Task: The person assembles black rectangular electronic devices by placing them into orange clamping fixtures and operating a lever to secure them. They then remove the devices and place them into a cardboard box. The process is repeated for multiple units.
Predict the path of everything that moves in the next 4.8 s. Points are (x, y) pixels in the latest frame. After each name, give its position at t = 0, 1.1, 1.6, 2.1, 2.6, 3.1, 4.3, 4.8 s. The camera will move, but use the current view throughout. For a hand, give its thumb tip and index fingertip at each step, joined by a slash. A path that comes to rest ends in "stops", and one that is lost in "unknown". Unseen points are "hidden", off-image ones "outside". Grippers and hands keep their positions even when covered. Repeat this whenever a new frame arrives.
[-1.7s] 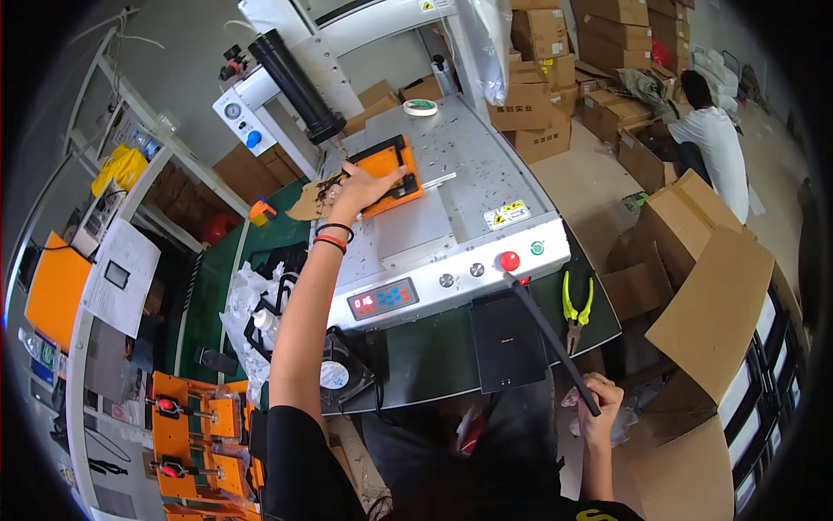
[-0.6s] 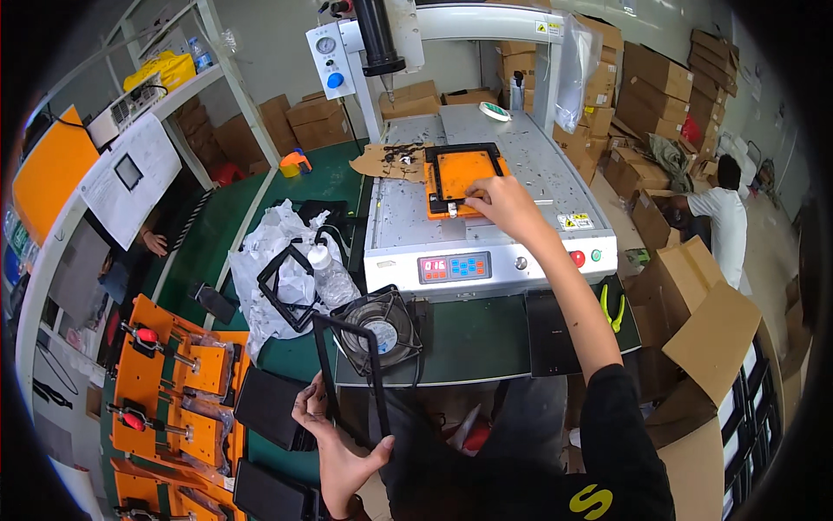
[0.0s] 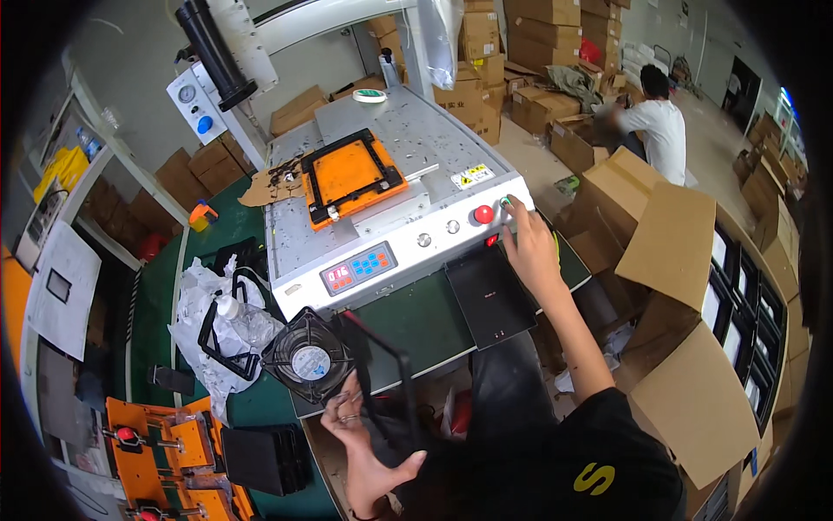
black rectangular plastic frame: (377, 391) (427, 442) (414, 414) (405, 385) (405, 388) (409, 384) outside outside
black back panel with logo: (491, 297) (491, 297) (491, 295) (419, 382) (407, 385) (406, 383) outside outside
left hand: (423, 448)/(334, 391) (445, 421)/(479, 412) (401, 415)/(427, 374) (385, 413)/(413, 350) (383, 410)/(417, 341) (375, 423)/(409, 341) outside unknown
right hand: (509, 230)/(514, 200) (465, 382)/(463, 327) (485, 347)/(513, 296) (457, 444)/(444, 378) (436, 445)/(428, 382) (428, 446)/(427, 380) outside outside

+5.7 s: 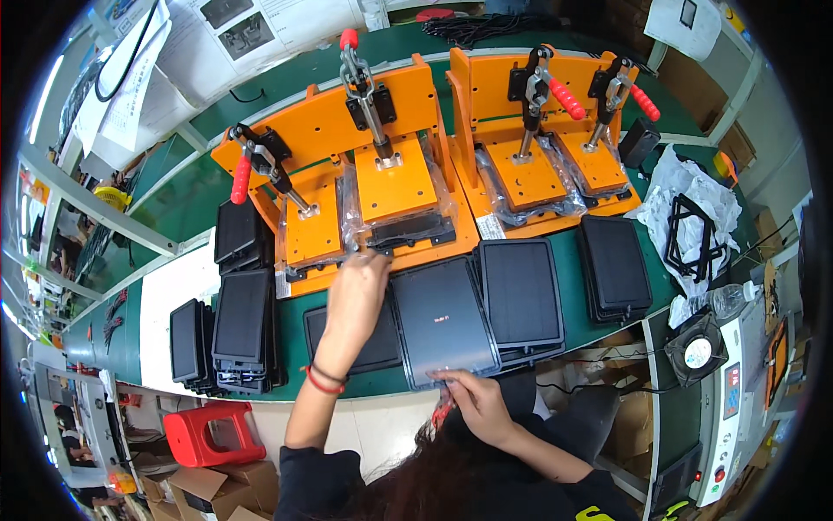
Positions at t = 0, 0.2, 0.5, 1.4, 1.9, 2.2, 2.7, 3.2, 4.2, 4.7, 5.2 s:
black rectangular plastic frame: (442, 323) (446, 346) (430, 322) (420, 272) (423, 228) (423, 222) hidden hidden hidden hidden hidden
black back panel with logo: (442, 323) (446, 346) (430, 322) (420, 272) (423, 228) (423, 222) hidden hidden hidden hidden hidden
assembled black tablet shell: (406, 234) (406, 234) (406, 234) (406, 234) (415, 235) (419, 236) (426, 236) (412, 243) (449, 316) (488, 380) (636, 350)
red-handled toggle clamp lever: (349, 42) (349, 42) (349, 42) (349, 42) (349, 42) (349, 42) (349, 42) (349, 42) (349, 42) (361, 118) (385, 126)
left hand: (382, 262)/(383, 250) (408, 250)/(411, 230) (406, 247)/(406, 232) (402, 241)/(402, 225) (398, 241)/(400, 224) (397, 238)/(398, 223) (340, 244)/(329, 235) (332, 174)/(365, 174) (324, 147)/(315, 139) (373, 69)/(379, 65) (585, 200)/(574, 210)
right hand: (451, 383)/(435, 373) (455, 405)/(438, 395) (429, 382)/(416, 371) (417, 305)/(403, 305) (396, 244)/(389, 257) (400, 236)/(396, 247) (397, 228)/(397, 241) (395, 244)/(390, 251) (424, 345)/(415, 347) (469, 426)/(456, 419) (585, 368)/(571, 363)

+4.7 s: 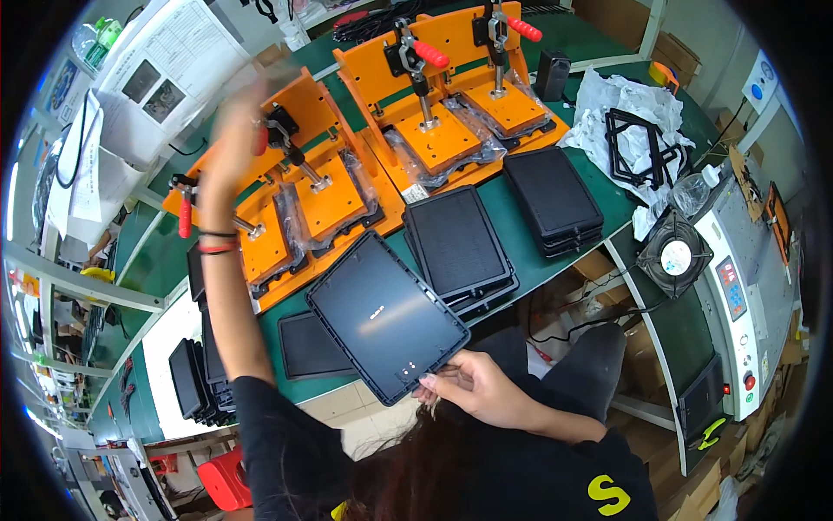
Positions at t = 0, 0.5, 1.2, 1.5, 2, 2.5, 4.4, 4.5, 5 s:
assembled black tablet shell: (387, 317) (528, 241) (566, 189) (655, 229) stops
left hand: (256, 97)/(266, 91) (463, 133)/(474, 150) (534, 137)/(519, 122) (615, 220)/(618, 183) (690, 368)/(695, 364) (685, 364)/(692, 360) (689, 285)/(698, 303) stops
right hand: (425, 381)/(414, 378) (529, 296)/(516, 296) (558, 225)/(560, 245) (668, 330)/(661, 338) unknown

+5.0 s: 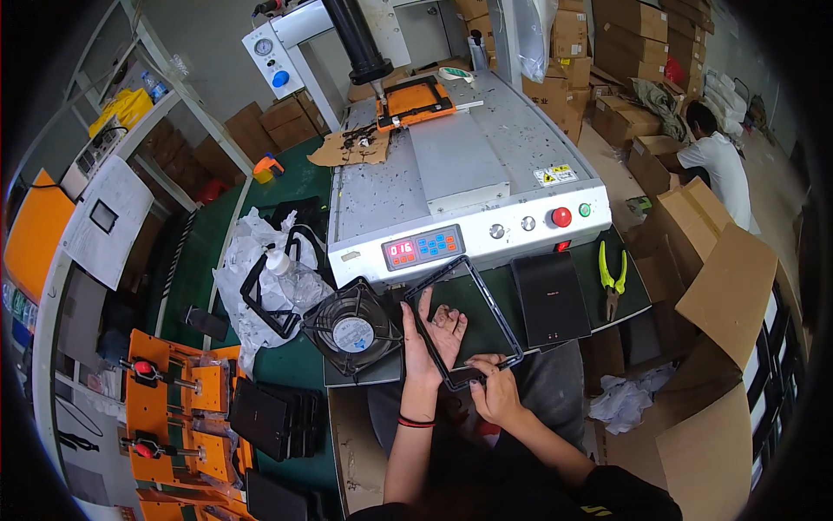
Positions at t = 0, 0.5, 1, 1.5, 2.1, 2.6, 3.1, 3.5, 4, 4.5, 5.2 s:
black rectangular plastic frame: (415, 102) (415, 102) (415, 102) (415, 102) (415, 102) (415, 102) (415, 102) (415, 102) (409, 126) (394, 108) (296, 399)
black rectangular plastic frame: (462, 323) (462, 323) (462, 322) (470, 326) (472, 329) (481, 323) (539, 298) (577, 274) (623, 258) (595, 105) (413, 140)
left hand: (403, 302)/(431, 288) (401, 302)/(429, 289) (401, 304)/(428, 289) (408, 303)/(439, 289) (410, 304)/(446, 296) (415, 307)/(454, 297) (431, 266)/(395, 237) (404, 125)/(356, 127) (434, 129)/(366, 109) (418, 118)/(343, 90) (379, 441)/(264, 419)
right hand: (472, 382)/(471, 358) (475, 379)/(471, 356) (476, 378)/(472, 359) (486, 392)/(480, 374) (492, 389)/(486, 374) (502, 385)/(496, 371) (541, 374)/(538, 366) (571, 358)/(572, 350) (601, 339)/(604, 325) (576, 189)/(570, 177) (423, 164)/(425, 167)

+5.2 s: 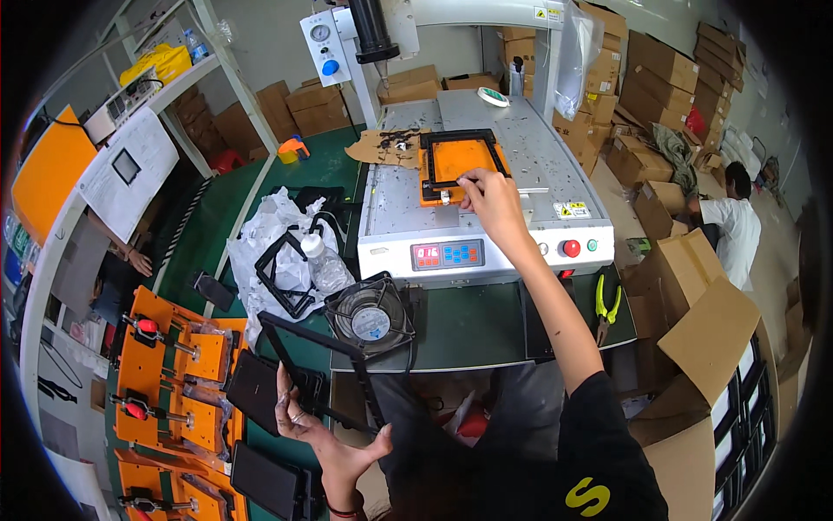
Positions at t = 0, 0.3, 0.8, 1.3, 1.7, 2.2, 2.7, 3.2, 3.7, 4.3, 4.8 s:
black rectangular plastic frame: (321, 375) (349, 343) (454, 359) (517, 400) (472, 425) (434, 432) (457, 396) (453, 381) (463, 381) (478, 394) (405, 422)
black back panel with logo: (543, 322) (543, 322) (543, 322) (543, 322) (543, 322) (547, 319) (558, 326) (473, 377) (468, 378) (477, 394) (409, 419)
left hand: (388, 423)/(283, 391) (415, 424)/(315, 386) (483, 422)/(412, 358) (502, 472)/(458, 386) (482, 484)/(523, 450) (424, 424)/(476, 402) (404, 405)/(465, 359) (409, 402)/(460, 353) (416, 402)/(468, 340) (428, 395)/(486, 366) (381, 440)/(375, 422)
right hand: (461, 179)/(461, 182) (483, 177)/(485, 167) (586, 265)/(601, 243) (576, 384)/(527, 300) (534, 392)/(438, 367) (523, 362)/(559, 324) (542, 370)/(580, 331) (476, 440)/(503, 377) (470, 440)/(496, 378) (509, 406)/(528, 364) (424, 412)/(414, 380)

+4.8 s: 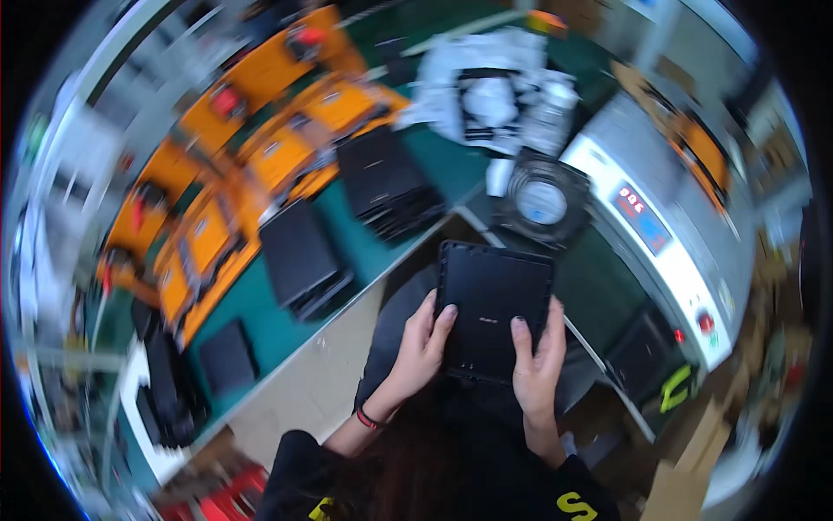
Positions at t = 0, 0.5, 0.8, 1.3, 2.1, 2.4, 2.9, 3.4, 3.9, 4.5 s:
black rectangular plastic frame: (493, 313) (243, 353) (212, 343) (223, 324) (190, 306) hidden hidden hidden hidden hidden
black back panel with logo: (493, 313) (217, 366) (186, 355) (194, 336) (180, 311) hidden hidden hidden hidden hidden
assembled black tablet shell: hidden hidden hidden hidden hidden (184, 309) (190, 311) (187, 316) (189, 321) (198, 341)
red-handled toggle clamp lever: (107, 274) (107, 274) (107, 274) (83, 256) (87, 236) stops
left hand: (453, 308)/(460, 287) (229, 370)/(234, 352) (177, 362)/(177, 347) (88, 227)/(66, 234) (116, 275)/(109, 275) (156, 296)/(159, 308) (141, 291)/(156, 286) (142, 276)/(151, 264) (145, 273)/(148, 261) (109, 270)/(109, 282)
right hand: (518, 320)/(536, 285) (294, 409)/(262, 387) (247, 392)/(237, 384) (247, 357)/(244, 352) (192, 306)/(194, 307) (177, 307)/(183, 308) (184, 305)/(188, 311) (191, 319)/(194, 326) (195, 330)/(198, 337) (220, 350)/(223, 336)

